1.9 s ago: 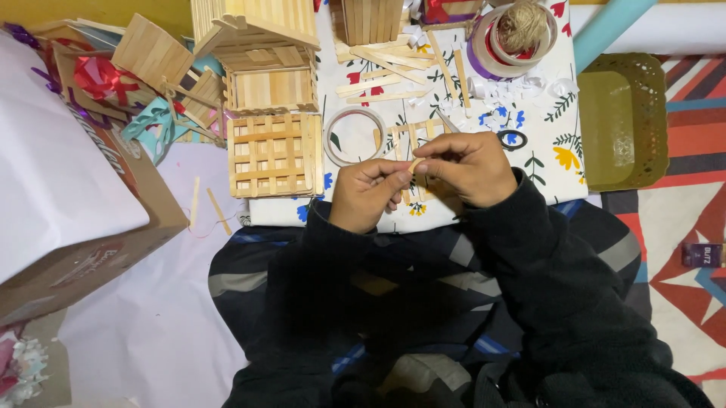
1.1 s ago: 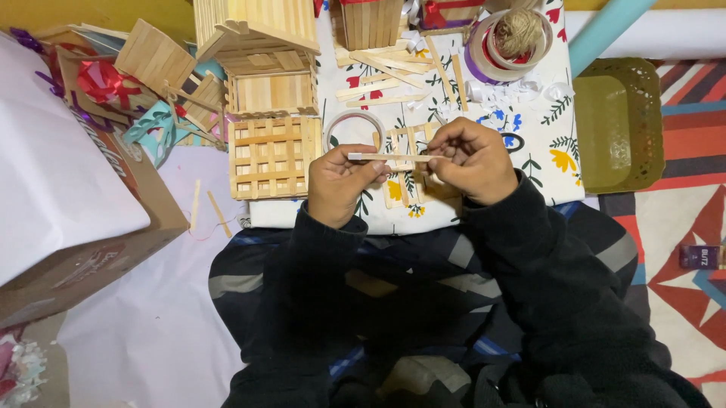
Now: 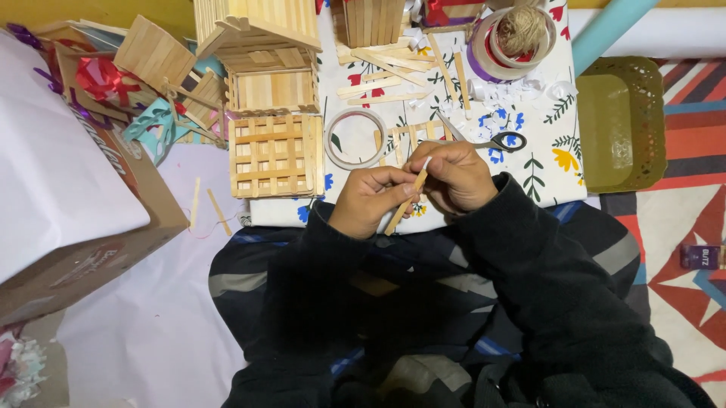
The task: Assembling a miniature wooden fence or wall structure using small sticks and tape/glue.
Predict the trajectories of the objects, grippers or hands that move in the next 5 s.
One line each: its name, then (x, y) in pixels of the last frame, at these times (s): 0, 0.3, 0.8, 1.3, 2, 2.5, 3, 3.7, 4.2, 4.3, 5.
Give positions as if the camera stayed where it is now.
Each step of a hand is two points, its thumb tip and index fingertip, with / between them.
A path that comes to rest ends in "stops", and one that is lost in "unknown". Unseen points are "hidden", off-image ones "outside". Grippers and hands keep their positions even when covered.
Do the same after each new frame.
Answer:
wooden craft stick: (406, 198) (408, 197) (403, 167) (407, 165) (405, 166) (407, 166) (407, 173) (404, 159) (380, 142) (379, 142) (403, 170)
black-handled scissors: (481, 143) (481, 143) (481, 143) (481, 143) (481, 143) (481, 143) (481, 143) (481, 143) (458, 141) (458, 139) (464, 126)
thin roll of white tape: (356, 138) (356, 138) (356, 138) (356, 138) (356, 138) (356, 138) (356, 138) (356, 138) (351, 130) (349, 118) (355, 112)
left hand: (411, 187)/(416, 178) (415, 186)/(418, 177) (405, 174)/(402, 150) (405, 173)/(409, 155) (402, 170)/(406, 153) (403, 172)/(409, 153) (410, 175)/(411, 155) (400, 169)/(401, 149) (373, 154)/(375, 137) (372, 154)/(374, 137) (397, 166)/(402, 158)
right hand: (432, 159)/(417, 165) (434, 148)/(416, 158) (414, 157)/(422, 145) (417, 158)/(419, 150) (412, 163)/(411, 154) (414, 156)/(415, 157) (424, 147)/(425, 154) (481, 110)/(471, 126) (461, 153)/(461, 129) (461, 149)/(463, 130) (410, 160)/(406, 158)

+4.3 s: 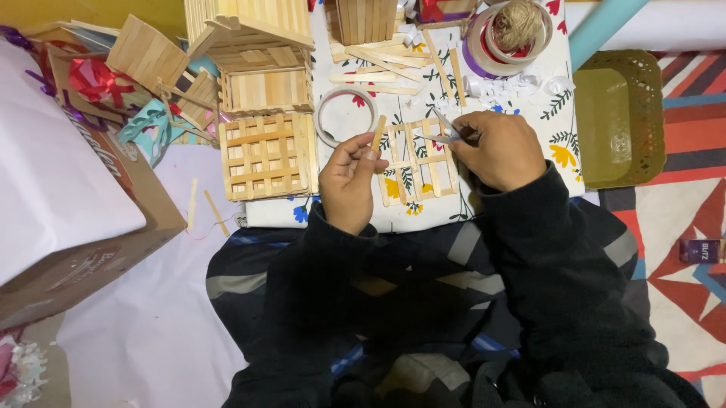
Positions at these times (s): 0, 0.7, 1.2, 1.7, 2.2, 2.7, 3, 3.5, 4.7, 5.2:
wooden craft stick: (377, 141) (402, 169) (431, 117) (458, 99) (449, 121) (467, 112) (494, 94) (481, 87) (396, 149) (396, 159)
wooden stick lattice panel: (416, 161) (416, 161) (415, 160) (417, 173) (416, 184) (444, 185) (464, 170) (401, 121) (327, 109) (349, 117)
black-handled scissors: (456, 137) (470, 131) stops
left hand: (370, 153)/(372, 135) (396, 165)/(400, 156) (383, 171)/(372, 146) (378, 165)/(361, 133) (369, 157)/(364, 130) (361, 152)/(372, 119) (359, 154)/(363, 120) (383, 161)/(370, 122) (349, 156)/(340, 120) (358, 167)/(356, 128)
right hand: (460, 147)/(462, 127) (408, 159)/(404, 157) (447, 141)/(449, 143) (454, 140)/(464, 132) (457, 164)/(463, 153) (476, 148)/(486, 144) (505, 127)/(514, 127) (454, 122)/(469, 130) (410, 176)/(408, 164) (410, 181)/(407, 167)

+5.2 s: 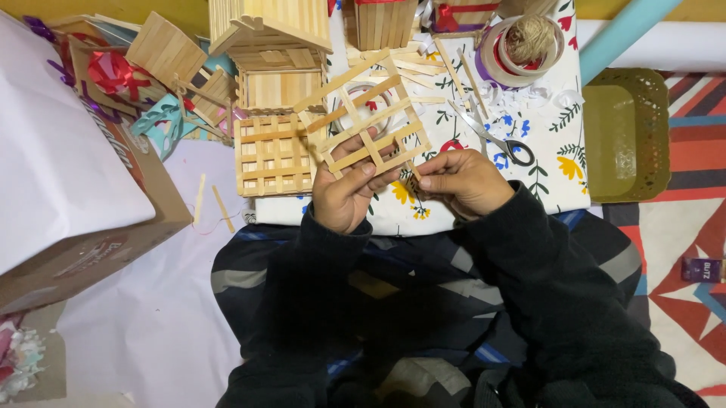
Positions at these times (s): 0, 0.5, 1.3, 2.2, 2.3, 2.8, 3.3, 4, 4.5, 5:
wooden craft stick: (407, 162) (414, 168) (417, 176) (431, 182) (431, 182) (431, 177) (432, 192) (419, 152) stops
wooden stick lattice panel: (365, 118) (372, 123) (383, 128) (411, 145) (409, 145) (409, 140) (407, 175) (382, 146) (399, 155) (400, 158)
left hand: (369, 168)/(369, 130) (383, 173)/(366, 123) (385, 175)/(370, 123) (406, 187)/(405, 137) (404, 187)/(403, 137) (401, 183)/(400, 140) (359, 160)/(367, 138) (358, 151)/(346, 125) (386, 168)/(369, 129) (393, 172)/(374, 132)
right hand: (420, 184)/(417, 171) (418, 193)/(424, 176) (422, 192)/(421, 175) (428, 156)/(431, 160) (428, 154)/(431, 162) (427, 161)/(433, 157) (432, 181)/(429, 178) (437, 172)/(428, 152) (442, 173)/(437, 165) (450, 159)/(448, 127)

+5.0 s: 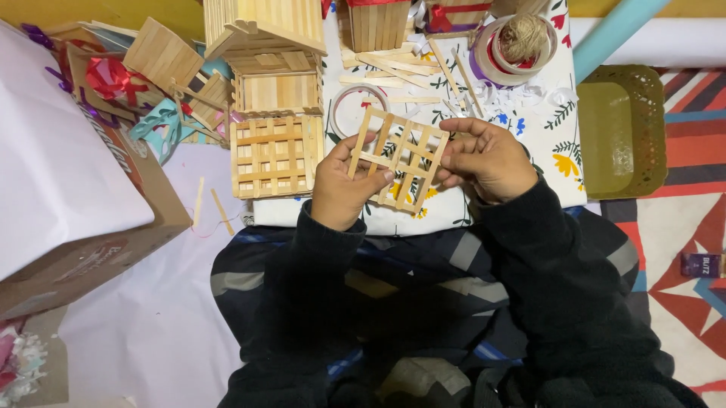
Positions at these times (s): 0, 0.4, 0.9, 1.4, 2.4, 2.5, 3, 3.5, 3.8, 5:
wooden craft stick: (420, 152) (424, 150) (415, 148) (421, 159) (435, 178) (434, 178) (426, 182) (422, 185) (421, 189) (420, 180)
wooden stick lattice panel: (397, 160) (392, 157) (403, 163) (407, 169) (421, 182) (420, 182) (417, 188) (411, 189) stops
left hand: (390, 173)/(371, 134) (388, 171)/(366, 132) (397, 176)/(374, 129) (397, 180)/(379, 131) (413, 196)/(405, 150) (414, 196)/(406, 152) (399, 177)/(394, 152) (395, 174)/(391, 157) (389, 172)/(388, 159) (399, 166)/(388, 169)
right hand: (446, 160)/(444, 128) (456, 164)/(451, 121) (452, 167)/(457, 146) (472, 167)/(457, 132) (445, 157)/(444, 160) (443, 157)/(442, 161) (441, 164)/(439, 168) (432, 170)/(432, 174) (430, 173)/(428, 177) (446, 145)/(430, 144)

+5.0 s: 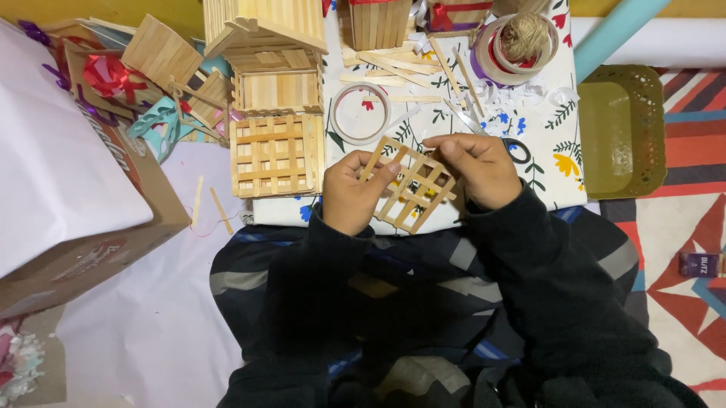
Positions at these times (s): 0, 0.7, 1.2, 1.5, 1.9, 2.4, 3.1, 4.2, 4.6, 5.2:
wooden craft stick: (420, 179) (410, 172) (427, 201) (405, 191) (436, 142) (388, 150) (382, 146) (418, 142) (417, 142) (418, 149)
wooden stick lattice panel: (408, 186) (400, 183) (419, 203) (409, 184) (444, 114) (390, 122) (390, 117) (422, 135) (420, 156) (421, 161)
left hand: (398, 165)/(388, 168) (393, 166)/(380, 165) (414, 197)/(399, 163) (382, 158)/(352, 128) (407, 177)/(387, 138) (375, 157)/(343, 132) (365, 151)/(328, 128) (376, 159)/(379, 142) (374, 155)/(369, 140) (380, 157)/(374, 145)
right hand: (446, 144)/(430, 143) (452, 200)/(431, 171) (450, 179)/(428, 159) (424, 184)/(425, 172) (445, 147)/(447, 125) (441, 148)/(440, 146) (421, 166)/(423, 152) (492, 115)/(491, 86) (456, 135)/(469, 111) (455, 135)/(466, 119)

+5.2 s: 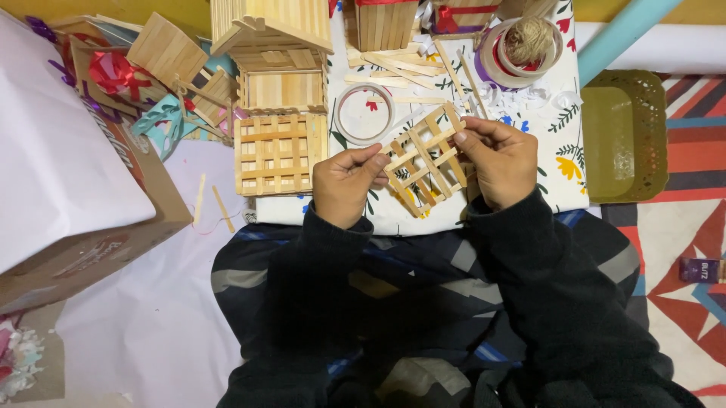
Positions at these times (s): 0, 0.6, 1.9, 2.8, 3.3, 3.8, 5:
wooden craft stick: (422, 150) (427, 166) (430, 165) (425, 147) (403, 156) (404, 157) (403, 147)
wooden stick lattice panel: (425, 161) (436, 178) (437, 177) (430, 161) (403, 172) (404, 172) (400, 164)
left hand: (384, 157)/(378, 145) (396, 166)/(393, 153) (398, 169)/(397, 161) (373, 149)/(373, 136) (351, 145)/(358, 125) (393, 168)/(364, 128) (365, 148)/(366, 133)
right hand: (460, 136)/(470, 120) (408, 175)/(409, 174) (409, 178)/(411, 172) (474, 134)/(473, 116) (458, 160)/(448, 145) (461, 141)/(449, 128) (468, 138)/(456, 117)

